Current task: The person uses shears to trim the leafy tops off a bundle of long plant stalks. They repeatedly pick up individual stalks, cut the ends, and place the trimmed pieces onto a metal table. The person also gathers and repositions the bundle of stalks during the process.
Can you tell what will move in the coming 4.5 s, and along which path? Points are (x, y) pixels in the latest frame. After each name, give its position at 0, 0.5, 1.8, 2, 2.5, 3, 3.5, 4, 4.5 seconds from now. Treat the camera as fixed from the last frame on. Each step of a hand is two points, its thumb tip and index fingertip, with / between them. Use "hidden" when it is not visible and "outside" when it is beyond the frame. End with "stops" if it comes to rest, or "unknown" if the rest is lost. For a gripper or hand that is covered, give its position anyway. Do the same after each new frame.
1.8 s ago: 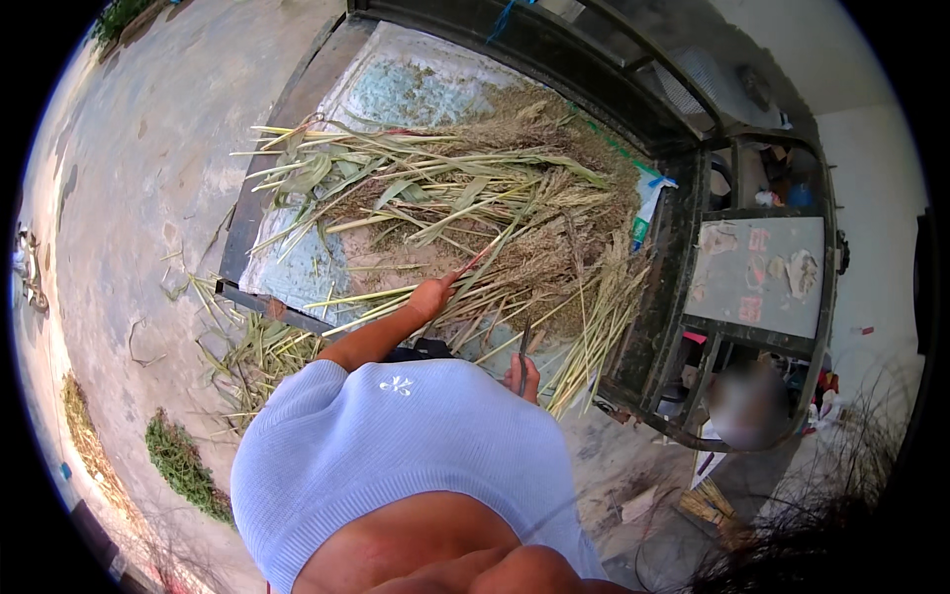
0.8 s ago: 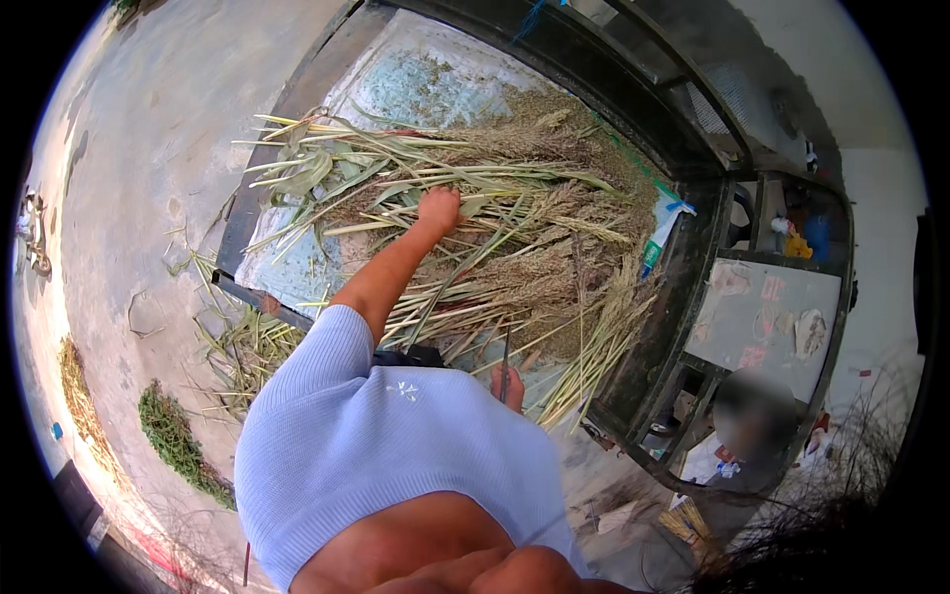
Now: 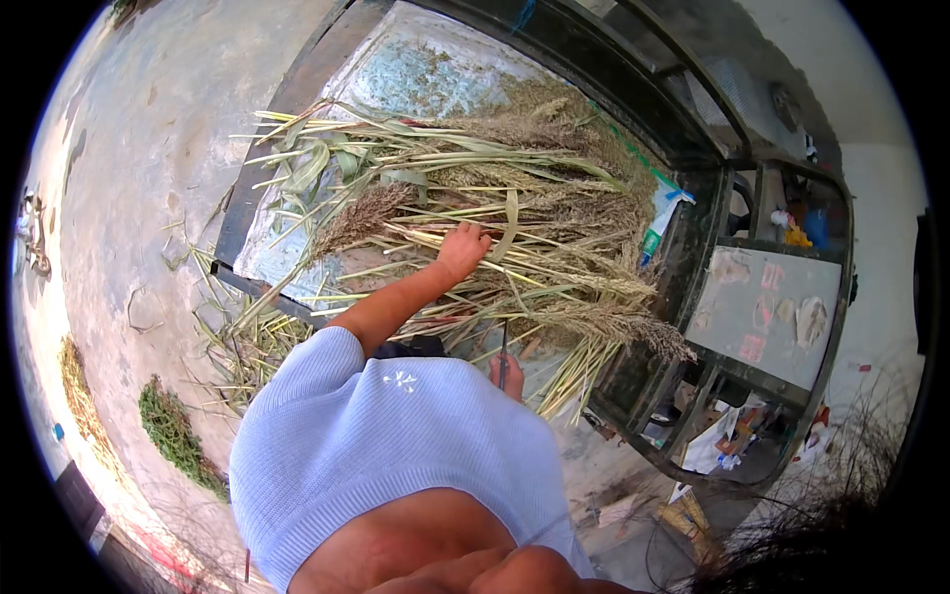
black-handled shears: (503, 356) (510, 368) (473, 363) (472, 361) (475, 360) (479, 376) (409, 337) (403, 347) (412, 344)
bundle of seed-headed stalks: (505, 260) (473, 257) stops
stalk with brown seed head: (319, 249) (319, 249) (255, 298) (215, 304) (297, 407) (404, 339) hidden hidden hidden
left hand: (476, 250)/(479, 244) (436, 262)/(439, 257) (277, 310)/(268, 312) (240, 315)/(233, 325) (403, 297)/(394, 291) (360, 263)/(357, 253) (373, 316)/(370, 314) (306, 327)/(300, 308) (341, 292)/(343, 285)
right hand: (491, 361)/(497, 357) (503, 354)/(501, 361) (460, 368)/(467, 364) (457, 367)/(465, 363) (462, 369)/(470, 367) (466, 383)/(476, 380) (391, 347)/(399, 333) (395, 354)/(402, 356) (400, 353)/(406, 350)

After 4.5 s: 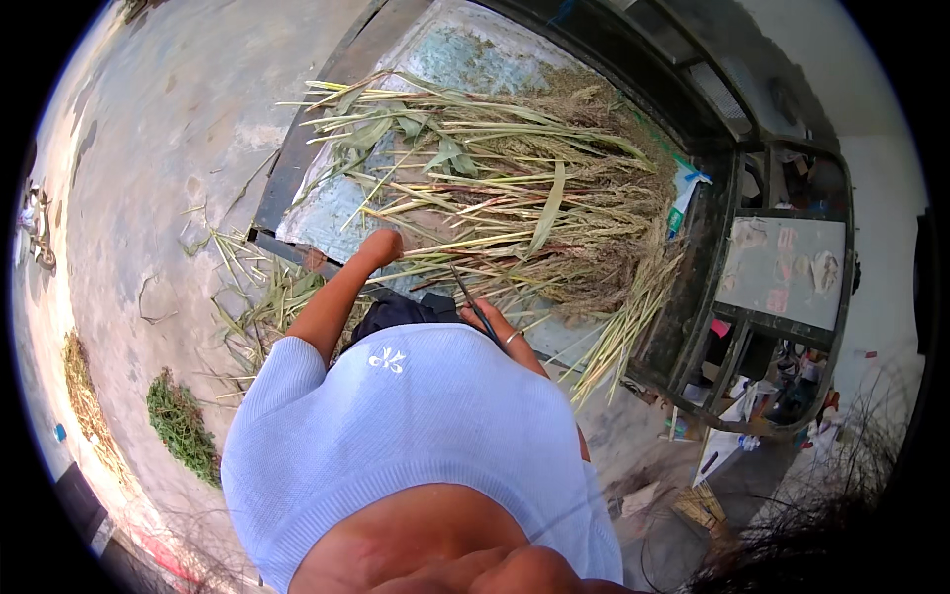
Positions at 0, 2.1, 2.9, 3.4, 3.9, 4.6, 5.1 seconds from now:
black-handled shears: (472, 303) (468, 294) (503, 289) (483, 289) (486, 287) (485, 300) (467, 295)
left hand: (395, 256)/(396, 250) (436, 274)/(435, 274) (466, 241)/(456, 244) (441, 281)/(438, 278) (416, 285)/(412, 278) (405, 232)/(404, 222) (434, 280)/(433, 283)
right hand: (461, 311)/(465, 311) (459, 299)/(466, 307) (493, 287)/(489, 291) (468, 289)/(471, 290) (473, 293)/(476, 292) (476, 311)/(479, 307) (451, 300)/(459, 301)

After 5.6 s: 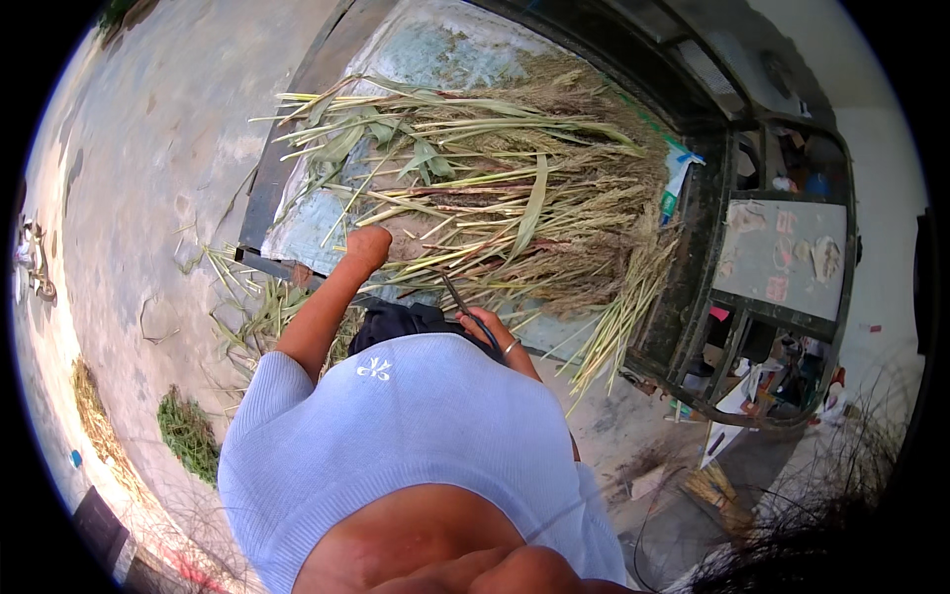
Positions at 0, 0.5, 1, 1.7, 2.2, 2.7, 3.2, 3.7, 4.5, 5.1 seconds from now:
black-handled shears: (462, 307) (515, 295) (511, 277) (539, 270) (525, 276) (510, 267) (486, 300) (495, 284) (514, 288) (538, 304)
left hand: (386, 250)/(383, 249) (487, 230)/(484, 229) (478, 231)/(474, 231) (438, 234)/(435, 233) (451, 227)/(444, 225) (434, 270)/(425, 267) (334, 276)/(326, 267) (442, 237)/(435, 238) (436, 242)/(431, 233) (505, 192)/(501, 197)
right hand: (461, 317)/(460, 319) (510, 297)/(503, 298) (502, 273)/(499, 280) (530, 262)/(525, 274) (518, 275)/(512, 279) (500, 264)/(502, 277) (475, 302)/(479, 307) (483, 286)/(483, 284) (505, 291)/(502, 292) (531, 304)/(525, 302)

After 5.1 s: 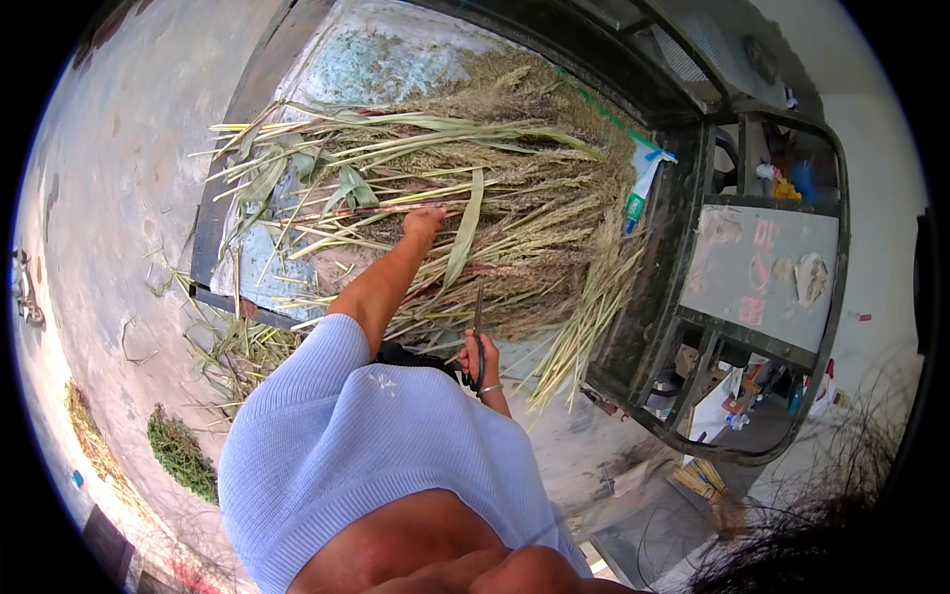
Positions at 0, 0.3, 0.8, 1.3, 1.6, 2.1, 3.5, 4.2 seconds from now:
black-handled shears: (478, 334) (470, 332) (474, 332) (412, 314) (416, 321) (429, 327) (380, 331) (346, 328)
stalk with pale seed head: hidden hidden hidden hidden hidden (297, 214) (307, 211) (306, 231)
left hand: (445, 211)/(441, 217) (448, 203)/(439, 201) (437, 216)/(433, 219) (380, 302)/(376, 303) (361, 302)/(355, 296) (356, 225)/(351, 220) (287, 270)/(279, 264) (286, 299)/(280, 302)
right hand: (470, 335)/(466, 332) (460, 336)/(459, 331) (463, 335)/(461, 329) (400, 322)/(407, 320) (403, 332)/(412, 332) (414, 334)/(420, 328) (367, 343)/(374, 335) (328, 333)/(349, 337)

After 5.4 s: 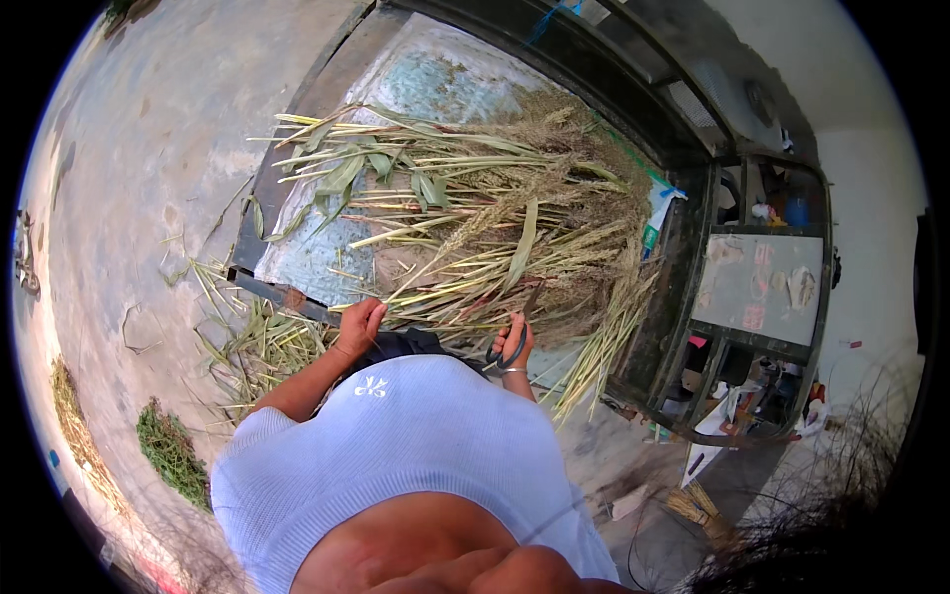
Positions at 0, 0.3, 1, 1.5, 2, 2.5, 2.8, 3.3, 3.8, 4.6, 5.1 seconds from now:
black-handled shears: (521, 330) (531, 348) (479, 320) (465, 316) (458, 326) (457, 329) (453, 331) (471, 322) (464, 332) (465, 335) (451, 332)
stalk with pale seed head: (453, 245) (519, 230) hidden hidden hidden hidden hidden hidden hidden hidden hidden
reddish leafy stalk: (438, 223) (438, 223) (458, 232) (431, 287) (451, 296) (452, 301) (443, 296) (437, 300) (374, 275) hidden hidden
long yellow-green stalk: hidden hidden hidden hidden hidden hidden hidden hidden (431, 225) (431, 225) (453, 257)
left hand: (387, 306)/(383, 313) (469, 247)/(463, 244) (392, 247)/(384, 239) (386, 317)/(371, 306) (399, 329)/(386, 321) (415, 320)/(407, 318) (413, 317)/(407, 313) (387, 324)/(372, 318) (321, 334)/(310, 331) (314, 249)/(307, 241) (379, 301)/(369, 307)
right hand: (521, 315)/(510, 317) (541, 328)/(528, 329) (465, 328)/(473, 317) (452, 310)/(453, 314) (442, 321)/(451, 326) (441, 329)/(449, 329) (440, 337)/(444, 333) (458, 327)/(459, 327) (449, 338)/(457, 328) (451, 340)/(457, 335) (440, 343)/(444, 334)

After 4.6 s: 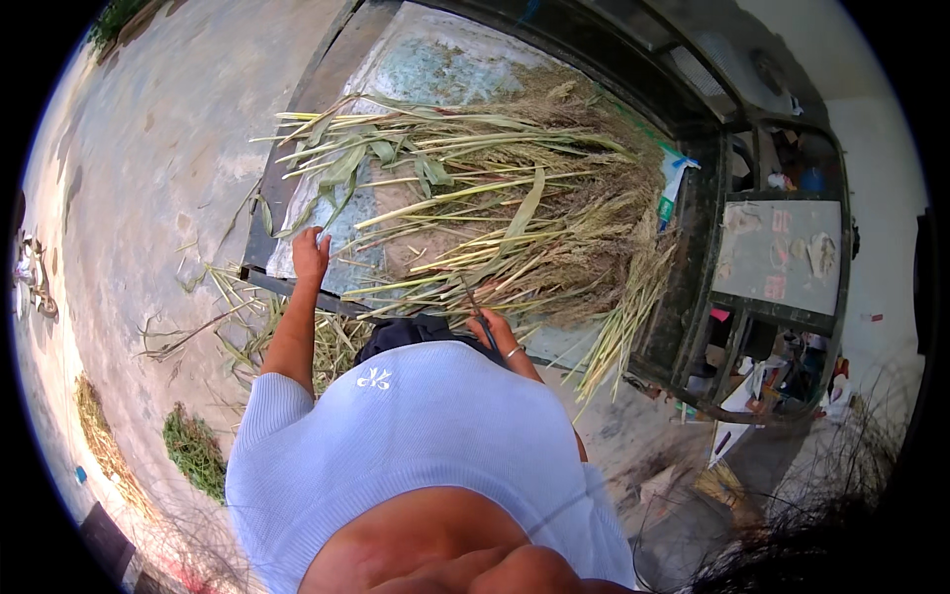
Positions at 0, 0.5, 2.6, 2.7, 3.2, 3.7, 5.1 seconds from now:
black-handled shears: (479, 316) (464, 314) (522, 339) (526, 335) (531, 328) (530, 327) (533, 311)
long yellow-green stalk: (438, 202) (460, 237) (526, 195) (531, 221) hidden hidden hidden
left hand: (322, 242)/(314, 234) (389, 287)/(379, 294) (474, 224)/(467, 215) (484, 251)/(476, 246) (469, 250)/(465, 235) (463, 226)/(464, 224) (415, 167)/(404, 153)
right hand: (465, 323)/(471, 317) (453, 326)/(457, 316) (511, 347)/(512, 341) (514, 343)/(514, 337) (522, 336)/(522, 331) (519, 333)/(522, 325) (522, 320)/(526, 313)

